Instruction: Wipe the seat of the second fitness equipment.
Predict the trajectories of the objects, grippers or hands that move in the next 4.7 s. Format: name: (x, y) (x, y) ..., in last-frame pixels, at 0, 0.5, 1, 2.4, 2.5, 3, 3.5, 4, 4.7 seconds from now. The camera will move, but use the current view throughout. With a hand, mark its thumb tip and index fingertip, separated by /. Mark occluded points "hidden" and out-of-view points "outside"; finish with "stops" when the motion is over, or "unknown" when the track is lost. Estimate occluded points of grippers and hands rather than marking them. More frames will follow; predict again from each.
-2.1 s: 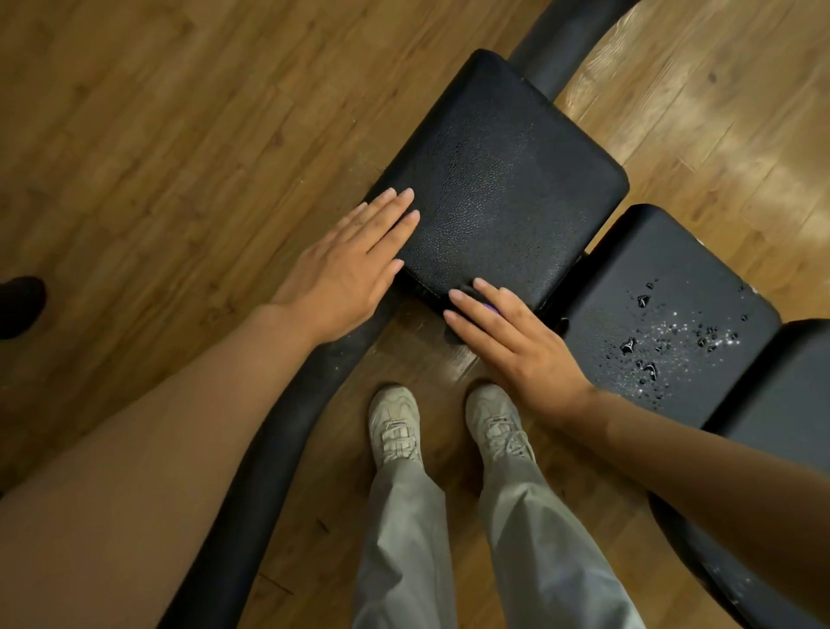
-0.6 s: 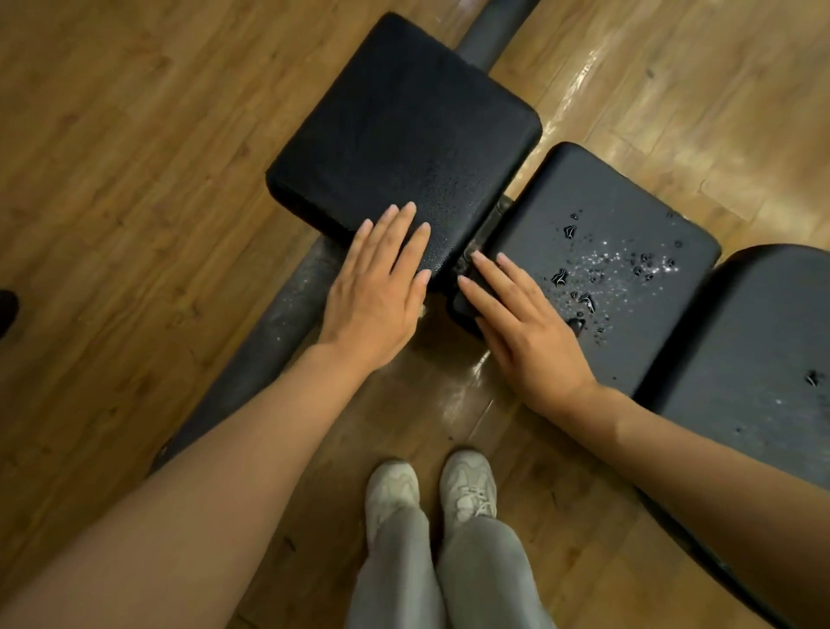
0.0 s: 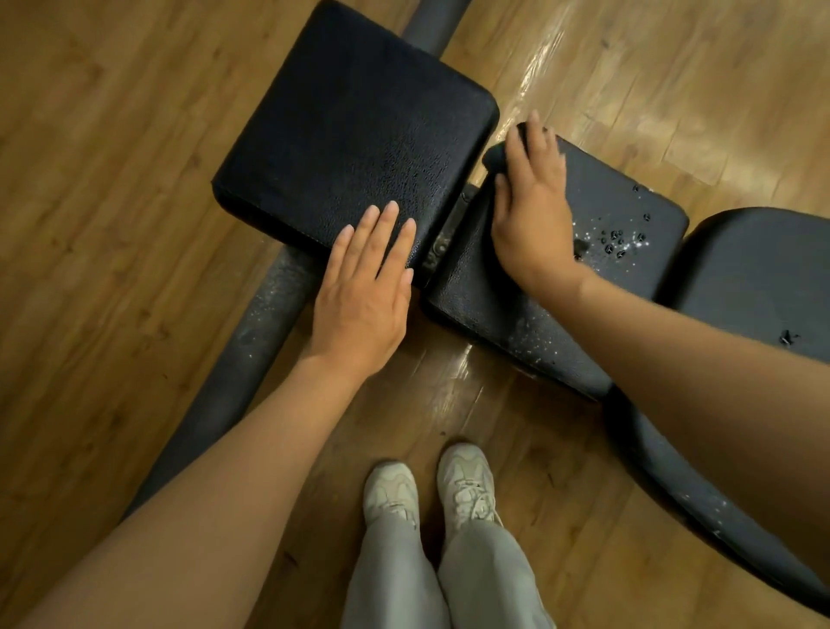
small dark gray cloth: (515, 153) (500, 213) (493, 236) (619, 169) (589, 209) (617, 217) (572, 323) (674, 199) (587, 357)
left hand: (404, 265)/(400, 217) (406, 260)/(404, 216) (419, 216)/(414, 180) (424, 215)/(425, 166) (425, 215)/(426, 166) (453, 225)/(425, 167) (480, 259)/(458, 202) (505, 296)/(510, 242) (533, 321)/(525, 265)
right hand: (502, 175)/(512, 129) (482, 236)/(474, 201) (479, 259)/(499, 214) (611, 185)/(619, 148) (581, 226)/(584, 187) (616, 232)/(609, 199) (566, 340)/(559, 298) (663, 211)/(679, 178) (582, 370)/(577, 331)

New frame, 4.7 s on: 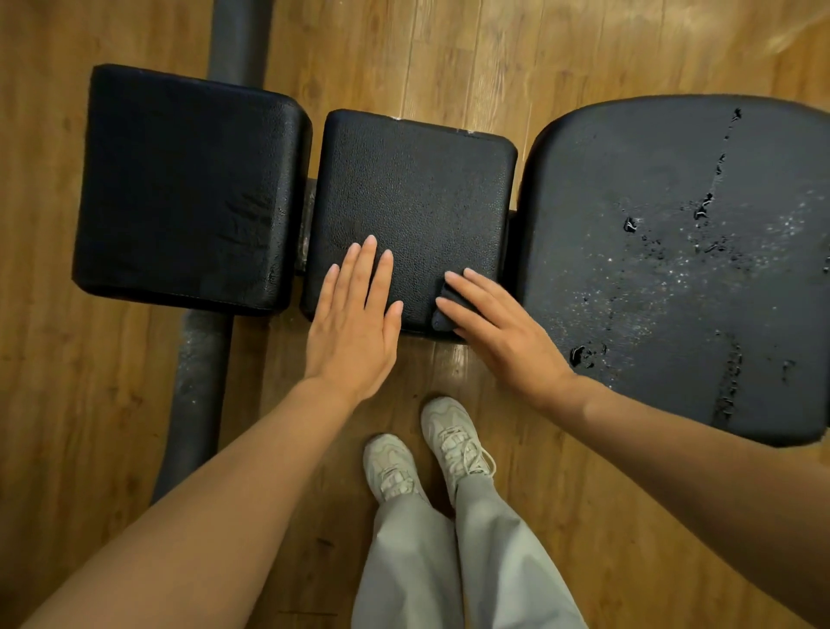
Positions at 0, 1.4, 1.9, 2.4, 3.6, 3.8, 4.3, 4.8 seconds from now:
small dark gray cloth: (460, 309) (533, 315) (590, 101) (543, 336) (612, 181) (598, 258) (608, 201) (609, 214)
left hand: (395, 299)/(378, 249) (471, 249)/(456, 201) (475, 250)/(455, 206) (478, 245)/(456, 201) (507, 264)/(486, 221) (527, 264)/(513, 219) (539, 267)/(532, 224) (541, 263)/(538, 218)
right hand: (460, 321)/(444, 290) (526, 329)/(499, 309) (588, 118)/(579, 89) (540, 357)/(512, 337) (609, 202)/(603, 172) (589, 287)/(578, 253) (606, 220)/(588, 192) (605, 238)/(590, 203)

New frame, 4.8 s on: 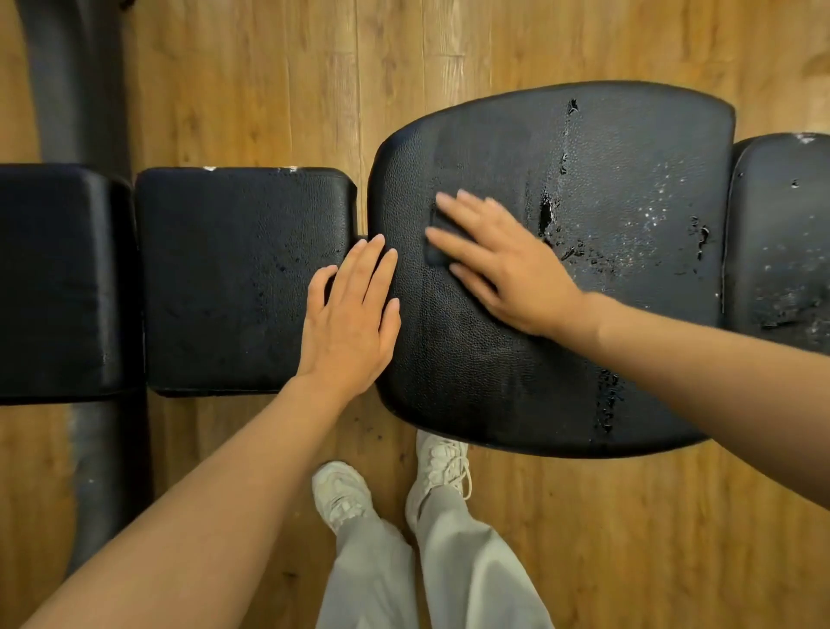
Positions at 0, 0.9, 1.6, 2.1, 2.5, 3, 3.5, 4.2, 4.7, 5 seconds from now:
small dark gray cloth: (453, 233) (483, 254) (525, 100) (497, 368) (513, 261) (509, 404) (537, 408) (541, 362) (578, 128) (562, 240)
left hand: (390, 296)/(383, 247) (417, 282)/(401, 232) (436, 281)/(427, 234) (444, 284)/(427, 231) (450, 293)/(428, 233) (470, 319)/(448, 263) (483, 329)/(461, 270) (489, 299)/(477, 245) (484, 278)/(474, 236) (493, 265)/(478, 214)
right hand: (452, 260)/(432, 224) (487, 278)/(459, 249) (524, 121)/(514, 85) (495, 388)/(468, 360) (511, 281)/(501, 235) (511, 417)/(491, 385) (535, 427)/(506, 396) (542, 381)/(513, 352) (573, 151)/(559, 119) (558, 265)/(536, 231)

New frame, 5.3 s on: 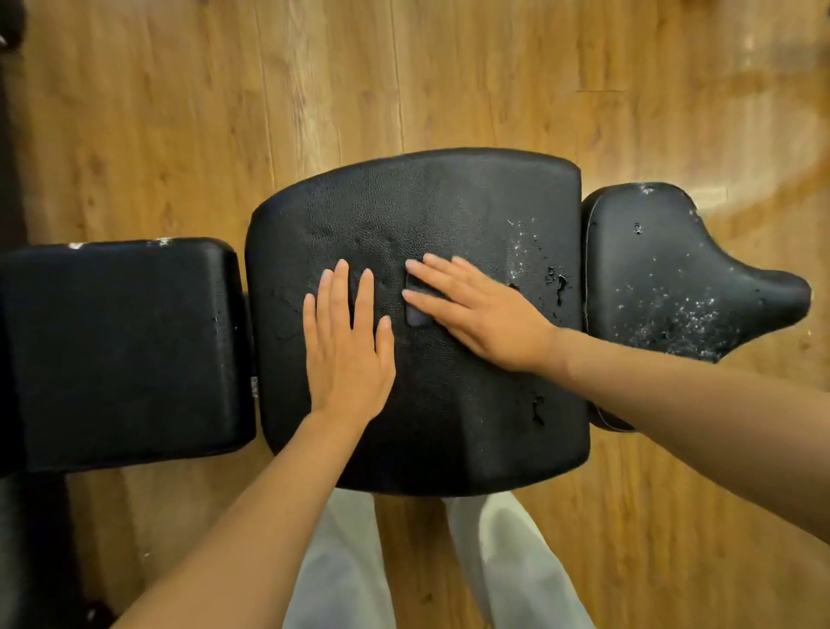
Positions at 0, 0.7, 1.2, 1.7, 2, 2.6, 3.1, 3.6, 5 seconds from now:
small dark gray cloth: (429, 294) (467, 209) (513, 152) (499, 303) (492, 250) (511, 403) (500, 331) (520, 429) (547, 294)
left hand: (379, 318)/(357, 272) (401, 301)/(366, 265) (408, 299)/(391, 257) (429, 310)/(409, 266) (435, 319)/(412, 274) (435, 350)/(416, 304) (444, 379)/(424, 331) (449, 393)/(424, 343) (492, 333)/(456, 288)
right hand: (437, 311)/(408, 285) (466, 225)/(444, 191) (510, 169)/(501, 130) (492, 322)/(464, 296) (494, 264)/(469, 235) (504, 418)/(478, 392) (499, 349)/(480, 317) (516, 442)/(495, 416) (551, 310)/(529, 281)

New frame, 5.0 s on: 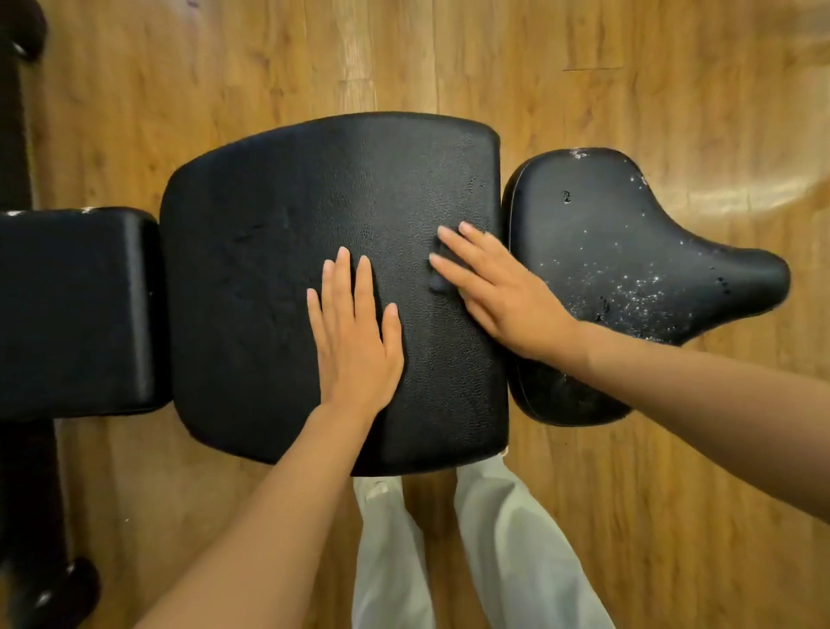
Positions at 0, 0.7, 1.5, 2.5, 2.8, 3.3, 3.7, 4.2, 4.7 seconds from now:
small dark gray cloth: (456, 266) (448, 244) (452, 268) (531, 161) (528, 210) (524, 228) (536, 368) (536, 310) (566, 354)
left hand: (387, 304)/(357, 258) (399, 290)/(364, 248) (397, 305)/(366, 261) (449, 291)/(430, 242) (448, 288)/(429, 241) (455, 305)/(435, 257) (456, 324)/(435, 278) (459, 337)/(436, 291) (461, 339)/(437, 291)
right hand: (462, 284)/(437, 252) (453, 259)/(424, 241) (453, 287)/(423, 269) (530, 175)/(521, 158) (523, 234)/(508, 203) (523, 250)/(513, 222) (536, 391)/(523, 351) (528, 329)/(506, 294) (556, 372)/(549, 339)

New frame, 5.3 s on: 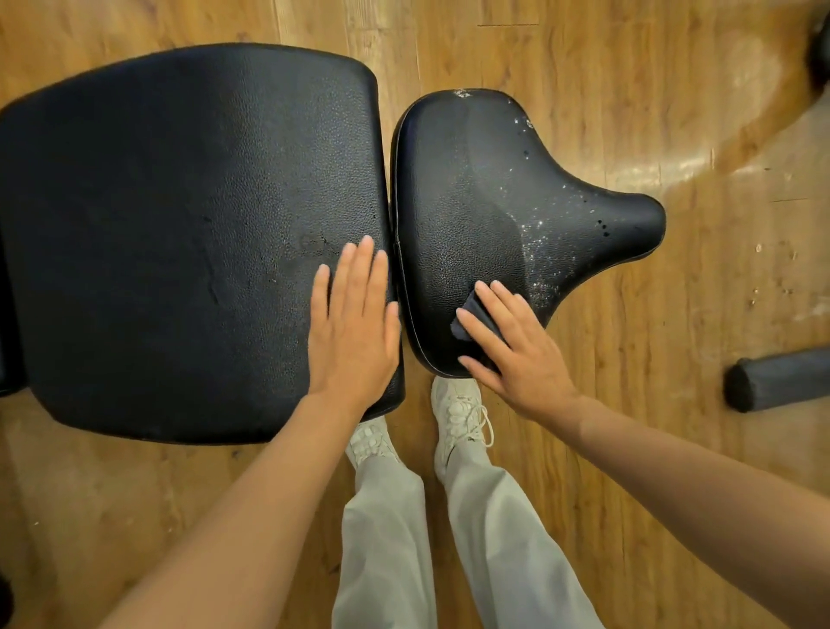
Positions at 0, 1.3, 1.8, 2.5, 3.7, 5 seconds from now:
small dark gray cloth: (480, 316) (458, 89) (451, 105) (455, 95) (522, 190) (574, 223)
left hand: (386, 299)/(370, 248) (434, 290)/(416, 224) (432, 276)/(416, 220) (433, 266)/(412, 210) (447, 264)/(411, 207) (471, 285)/(456, 231)
right hand: (462, 348)/(461, 304) (448, 113)/(448, 88) (442, 122)/(439, 98) (444, 120)/(437, 90) (505, 214)/(494, 173) (566, 235)/(572, 196)

